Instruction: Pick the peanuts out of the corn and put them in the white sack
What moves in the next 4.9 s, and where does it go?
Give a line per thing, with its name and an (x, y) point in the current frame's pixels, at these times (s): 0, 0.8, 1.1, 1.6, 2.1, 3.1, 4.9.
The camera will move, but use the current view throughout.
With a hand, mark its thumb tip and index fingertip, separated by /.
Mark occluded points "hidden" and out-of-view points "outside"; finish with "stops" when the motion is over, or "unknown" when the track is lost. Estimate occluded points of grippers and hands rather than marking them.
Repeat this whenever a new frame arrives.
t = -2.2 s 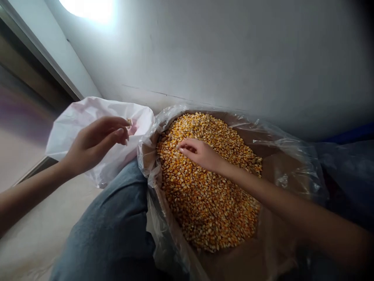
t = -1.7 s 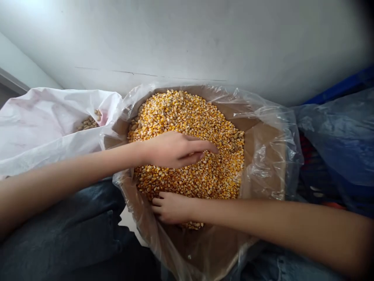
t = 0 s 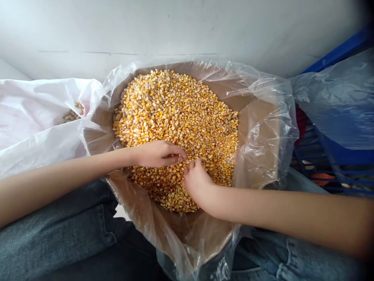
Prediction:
left hand: (179, 160)/(188, 162) (180, 158)/(189, 160) (183, 160)/(190, 162) (185, 156)/(191, 157) (196, 157)/(204, 149) (189, 119)/(189, 106) (201, 136)/(203, 132)
right hand: (183, 184)/(184, 183) (185, 183)/(182, 182) (158, 207)/(154, 196) (177, 185)/(176, 185) (219, 129)/(211, 128) (224, 118)/(218, 121) (219, 122)/(221, 121)

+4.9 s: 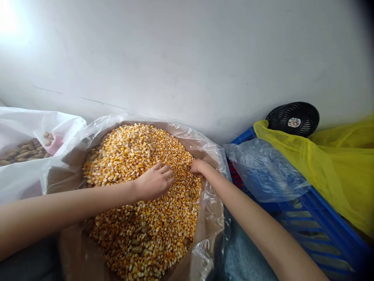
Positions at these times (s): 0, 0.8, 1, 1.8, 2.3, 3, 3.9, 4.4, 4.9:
handful of peanuts in shells: hidden (153, 139) (149, 123) hidden hidden hidden (136, 126) (139, 133) (142, 141)
left hand: (171, 184)/(173, 180) (160, 142)/(158, 142) (147, 122)/(152, 121) (154, 139)/(150, 138) (153, 129)/(144, 137) (154, 153)/(148, 152) (143, 112)/(142, 119) (156, 124)/(150, 125) (150, 131)/(148, 139)

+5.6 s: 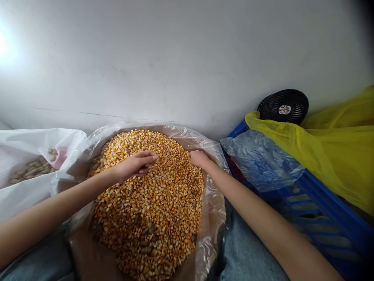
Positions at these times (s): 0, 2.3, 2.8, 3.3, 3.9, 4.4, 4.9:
left hand: (158, 160)/(155, 165) (182, 161)/(180, 160) (180, 156)/(179, 157) (40, 136)/(45, 138) outside (122, 209)/(131, 203) (139, 223)/(139, 225)
right hand: (189, 159)/(189, 160) (183, 173)/(185, 172) unknown

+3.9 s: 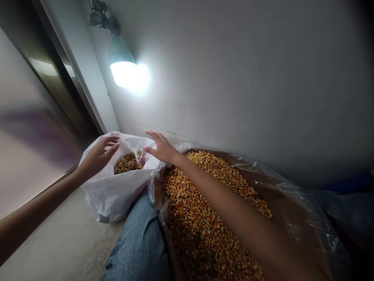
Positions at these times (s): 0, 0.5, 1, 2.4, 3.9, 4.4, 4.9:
left hand: (119, 145)/(120, 140) (216, 219)/(219, 217) (206, 241)/(205, 243) (204, 272)/(204, 261) (197, 277)/outside outside outside
right hand: (143, 149)/(146, 133) (216, 255)/(212, 256) (232, 261)/(223, 253) (218, 269)/(219, 276) (223, 256)/(243, 271) outside outside

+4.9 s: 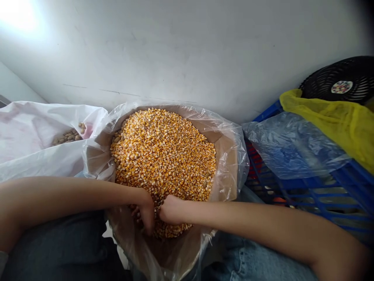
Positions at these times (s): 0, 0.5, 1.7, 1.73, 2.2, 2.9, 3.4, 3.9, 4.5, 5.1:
handful of peanuts in shells: hidden (169, 214) hidden hidden hidden (169, 189) (165, 192) (164, 191) (164, 193) (167, 185)
handful of peanuts in shells: hidden (193, 164) (193, 172) (193, 172) (196, 166) hidden hidden hidden hidden (206, 164)
left hand: (150, 234)/(144, 226) (179, 215)/(170, 227) (158, 201)/(157, 204) (159, 201)/(157, 204) (167, 204)/(166, 200) (183, 183)/(175, 190) (182, 184)/(173, 193) (182, 184)/(173, 192) (183, 190)/(172, 197) (178, 181)/(176, 186)
right hand: (166, 221)/(168, 220) (188, 159)/(184, 163) (177, 163)/(189, 173) (177, 164)/(189, 173) (182, 155)/(192, 167) (209, 180)/(208, 175) (208, 175)/(208, 173) (207, 172)/(209, 171) (203, 191)/(204, 190) (193, 167)/(195, 170)

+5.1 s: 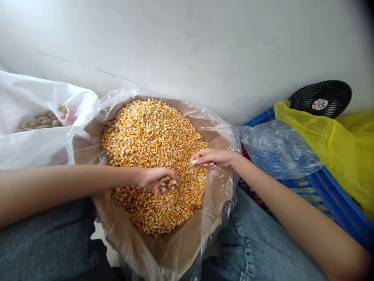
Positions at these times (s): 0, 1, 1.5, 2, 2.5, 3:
handful of peanuts in shells: (207, 163) (207, 157) (204, 158) (206, 156) (203, 154) hidden
left hand: (178, 180)/(176, 185) (191, 205)/(188, 203) unknown
right hand: (195, 165)/(194, 168) (199, 152)/(198, 157) (196, 154)/(197, 159) (197, 151)/(198, 157) (196, 149)/(198, 155) (12, 47)/(31, 48)

